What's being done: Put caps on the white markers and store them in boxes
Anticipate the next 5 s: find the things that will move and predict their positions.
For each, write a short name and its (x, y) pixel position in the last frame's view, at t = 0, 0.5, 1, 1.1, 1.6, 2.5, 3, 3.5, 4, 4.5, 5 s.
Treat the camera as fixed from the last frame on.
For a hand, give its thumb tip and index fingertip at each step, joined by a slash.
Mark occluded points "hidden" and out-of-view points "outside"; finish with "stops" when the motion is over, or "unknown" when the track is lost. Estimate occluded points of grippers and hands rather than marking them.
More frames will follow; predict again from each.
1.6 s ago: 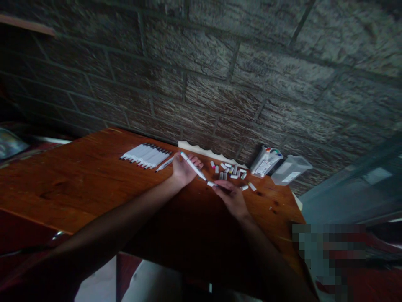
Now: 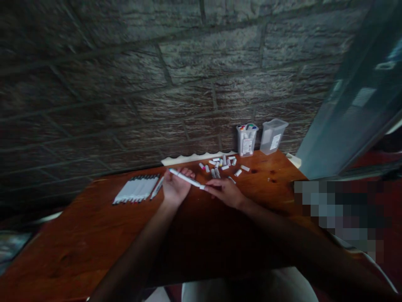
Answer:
white marker with teal ends: (185, 178) (199, 171) (206, 178) (209, 183) (211, 186) (203, 195) (202, 197) (216, 155) (255, 109) hidden hidden
white cap with teal end: (202, 187) (215, 171) (220, 172) (223, 178) (223, 181) hidden hidden hidden hidden hidden hidden
left hand: (169, 168)/(176, 174) (183, 169)/(188, 168) (203, 181)/(204, 186) (207, 186)/(207, 190) (210, 190)/(207, 195) (182, 170)/(193, 171) (182, 168)/(196, 175) (166, 169)/(182, 168) (169, 166)/(188, 172) (180, 173)/(182, 174) (179, 177)/(180, 173)
right hand: (205, 189)/(203, 189) (218, 169)/(216, 170) (221, 167)/(224, 176) (222, 168)/(227, 180) (221, 170)/(226, 184) (208, 195)/(214, 199) (207, 199)/(213, 201) (217, 170)/(216, 178) (249, 121)/(252, 115) (239, 154)/(244, 146) (221, 177)/(221, 173)

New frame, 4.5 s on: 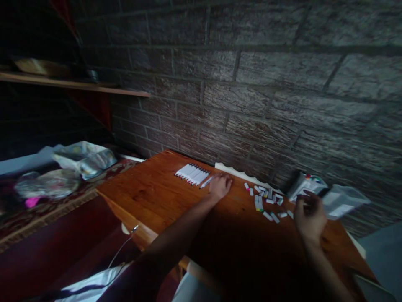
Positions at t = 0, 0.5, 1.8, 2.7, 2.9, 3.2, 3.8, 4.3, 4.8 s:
white marker with purple ends: (207, 181) hidden (239, 184) (239, 190) (240, 189) (241, 192) (242, 195) (243, 199) (245, 203)
white cap with purple end: hidden hidden hidden hidden hidden (265, 199) (272, 198) (272, 196) (278, 197)
left hand: (232, 180)/(231, 181) (228, 182)/(229, 179) (237, 180)/(240, 174) (240, 185)/(246, 176) (241, 187)/(248, 178) (243, 189)/(250, 178) (244, 190)/(250, 181) (249, 199)/(253, 193) (251, 203)/(255, 201)
right hand: (300, 196)/(307, 192) (268, 205)/(267, 202) (275, 201)/(272, 196) (271, 201)/(270, 199) (269, 202)/(268, 198) (269, 202)/(269, 199) (277, 201)/(274, 197) (275, 200)/(273, 195) (279, 203)/(280, 196)

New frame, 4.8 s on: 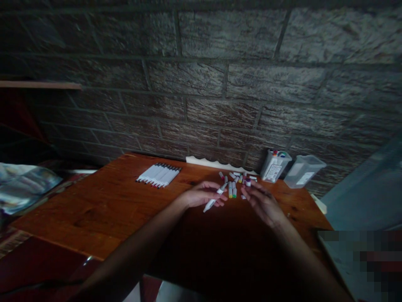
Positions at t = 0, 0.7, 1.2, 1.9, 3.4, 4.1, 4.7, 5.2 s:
white marker with purple ends: (215, 197) (215, 205) (217, 206) (215, 188) (196, 177) (202, 180) (225, 184) (230, 195)
white cap with purple end: (248, 183) (242, 187) (232, 192) (222, 174) (188, 168) (192, 171) (212, 182) hidden
white cap with purple end: hidden hidden hidden (265, 192) (222, 200) (222, 196) (239, 186) (240, 193)
left hand: (220, 197)/(226, 192) (223, 202)/(228, 199) (225, 203)/(231, 202) (219, 181)/(225, 182) (183, 160)/(191, 174) (187, 165)/(198, 179) (213, 177)/(215, 182) (229, 197)/(231, 199)
right hand: (249, 189)/(250, 181) (245, 189)/(243, 182) (239, 195)/(234, 186) (267, 181)/(265, 182) (224, 200)/(221, 196) (223, 199)/(222, 194) (242, 186)/(241, 184) (244, 187)/(240, 192)

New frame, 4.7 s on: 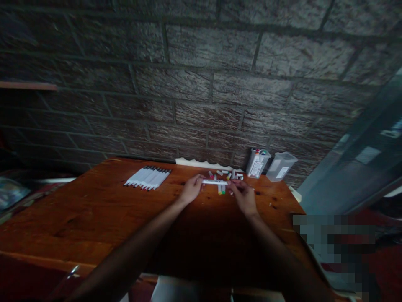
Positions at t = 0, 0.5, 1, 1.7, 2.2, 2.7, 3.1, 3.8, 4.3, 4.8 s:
white marker with purple ends: (214, 182) (219, 192) (199, 179) (198, 189) (193, 188) (207, 182) (262, 158) (281, 152) hidden hidden
left hand: (203, 177)/(205, 181) (219, 194)/(220, 195) (187, 164)/(198, 187) (189, 165)/(192, 187) (190, 167)/(195, 185) (201, 169)/(208, 173) (214, 188)/(218, 184) (212, 185)/(213, 188) (212, 184)/(211, 189) (201, 180)/(203, 179)
right hand: (229, 182)/(229, 181) (231, 183)/(228, 188) (242, 177)/(234, 181) (236, 180)/(231, 186) (235, 185)/(233, 187) (217, 197)/(214, 194) (266, 168)/(265, 164) (279, 156)/(283, 148) (266, 161)/(261, 165) (233, 187)/(236, 196)

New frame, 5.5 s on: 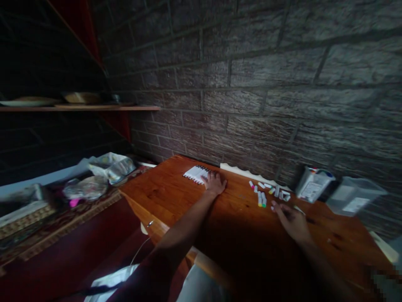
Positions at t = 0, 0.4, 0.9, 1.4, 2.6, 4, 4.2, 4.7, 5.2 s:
white dual-tip marker: hidden (214, 179) (217, 177) hidden (245, 198) (243, 188) (240, 189) (242, 195) (242, 203)
white dual-tip marker: hidden (209, 179) (214, 177) (217, 176) stops
white cap with green end: (264, 202) (264, 202) (264, 202) (264, 202) (264, 197) (274, 207) (274, 207) hidden hidden
left hand: (227, 181)/(218, 175) (236, 187)/(228, 178) (239, 186)/(231, 178) (231, 184)/(234, 181) (247, 199)/(253, 196) (245, 183)/(251, 183) (244, 177)/(249, 182) (249, 190)/(253, 194) (253, 199)/(255, 203)
right hand: (274, 206)/(275, 214) (272, 206)/(274, 215) (271, 206)/(272, 215) (273, 203)/(273, 211) (268, 202)/(266, 198) (299, 202)/(297, 199) (295, 206)/(291, 205) (293, 204)/(289, 200) (291, 208)/(287, 205)

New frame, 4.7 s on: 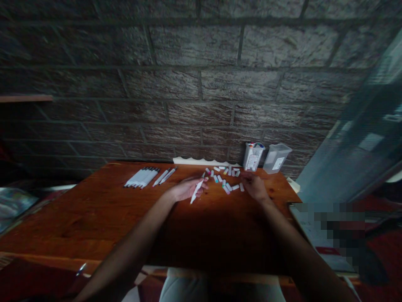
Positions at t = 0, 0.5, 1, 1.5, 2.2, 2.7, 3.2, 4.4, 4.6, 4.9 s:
white dual-tip marker: (198, 188) (199, 196) (200, 197) (199, 196) (199, 196) (200, 197) (200, 198) (178, 173) (181, 179) (184, 180)
white cap with yellow end: hidden hidden hidden hidden hidden (225, 179) (226, 177) (206, 188) (206, 194) (202, 193)
left hand: (204, 181)/(208, 183) (209, 188)/(212, 191) (211, 190)/(213, 194) (210, 190)/(213, 193) (211, 190)/(214, 191) (211, 190)/(214, 192) (210, 191)/(214, 193) (166, 159)/(175, 175) (168, 162)/(175, 177) (170, 164)/(178, 179)
right hand: (242, 180)/(239, 177) (241, 184)/(238, 182) (234, 187)/(232, 188) (240, 180)/(238, 176) (236, 180)/(234, 177) (230, 182)/(225, 181) (224, 182)/(227, 177) (207, 191)/(205, 190) (207, 197)/(207, 195) (203, 196)/(202, 194)

